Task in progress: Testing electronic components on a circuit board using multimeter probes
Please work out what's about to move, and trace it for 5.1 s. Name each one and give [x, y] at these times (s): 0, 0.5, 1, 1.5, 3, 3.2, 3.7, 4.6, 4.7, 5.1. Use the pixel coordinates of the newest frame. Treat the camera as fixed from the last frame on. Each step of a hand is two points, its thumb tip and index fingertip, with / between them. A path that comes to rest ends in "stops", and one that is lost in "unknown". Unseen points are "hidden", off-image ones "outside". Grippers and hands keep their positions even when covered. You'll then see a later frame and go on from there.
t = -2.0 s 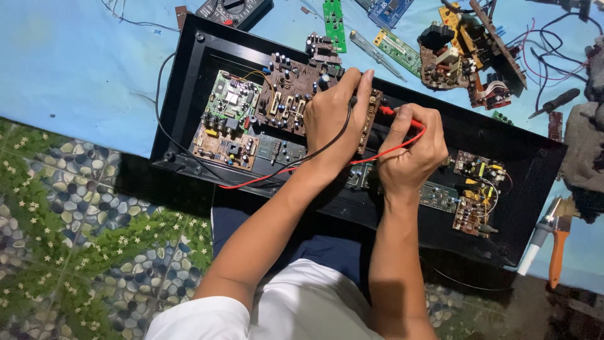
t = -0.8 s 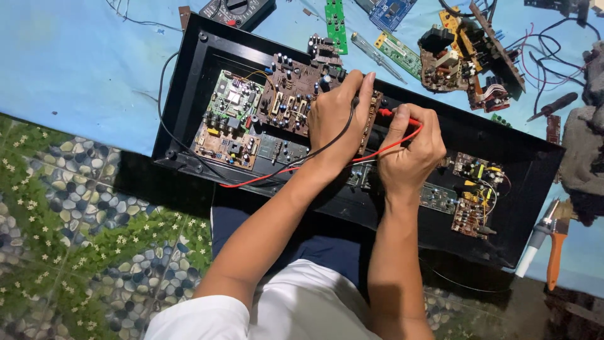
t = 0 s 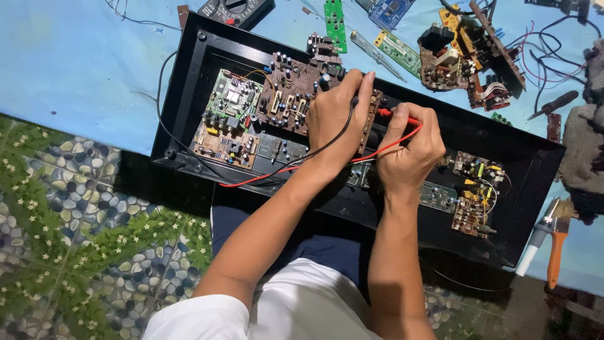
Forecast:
black multimeter probe: [356, 99] [357, 96] [363, 84] [368, 80] [369, 84] [368, 85] [369, 90] [347, 106] [348, 105] [353, 105]
left hand: [373, 76]/[361, 100] [374, 70]/[361, 97] [377, 62]/[365, 83] [378, 61]/[368, 80] [379, 64]/[368, 82] [378, 64]/[367, 85] [379, 69]/[367, 87] [367, 80]/[354, 109] stops

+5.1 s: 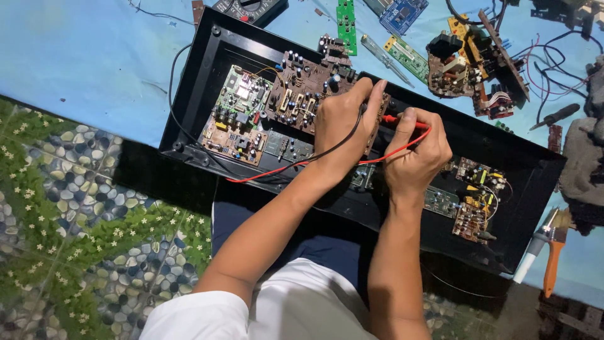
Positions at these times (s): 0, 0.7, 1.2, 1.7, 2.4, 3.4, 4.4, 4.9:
black multimeter probe: [363, 108] [371, 105] [371, 105] [366, 104] [380, 108] [389, 97] [382, 81] [386, 76]
left hand: [384, 85]/[367, 114] [391, 85]/[375, 109] [391, 83]/[375, 108] [388, 84]/[369, 110] [395, 84]/[381, 106] [389, 89]/[380, 92] [391, 76]/[378, 82] [395, 73]/[385, 82]

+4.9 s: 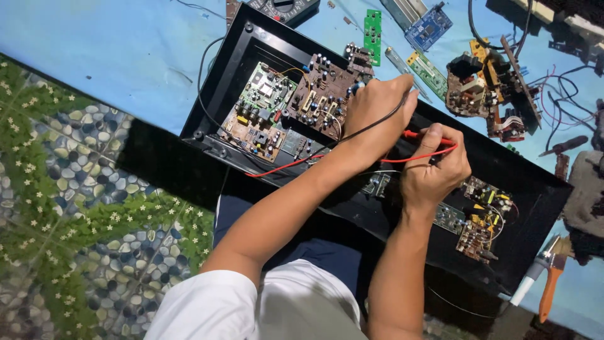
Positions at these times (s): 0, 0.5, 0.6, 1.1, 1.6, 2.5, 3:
black multimeter probe: [406, 94] [412, 90] [413, 91] [417, 90] [421, 87] [430, 91] [430, 92]
red multimeter probe: [420, 137] [421, 134] [421, 133] [422, 132] [424, 132] [440, 132] [440, 132]
left hand: [415, 93]/[404, 100] [413, 91]/[410, 93] [412, 89]/[413, 89] [411, 86]/[415, 91] [414, 85]/[417, 88] [414, 84]/[419, 89] [417, 83]/[421, 93]

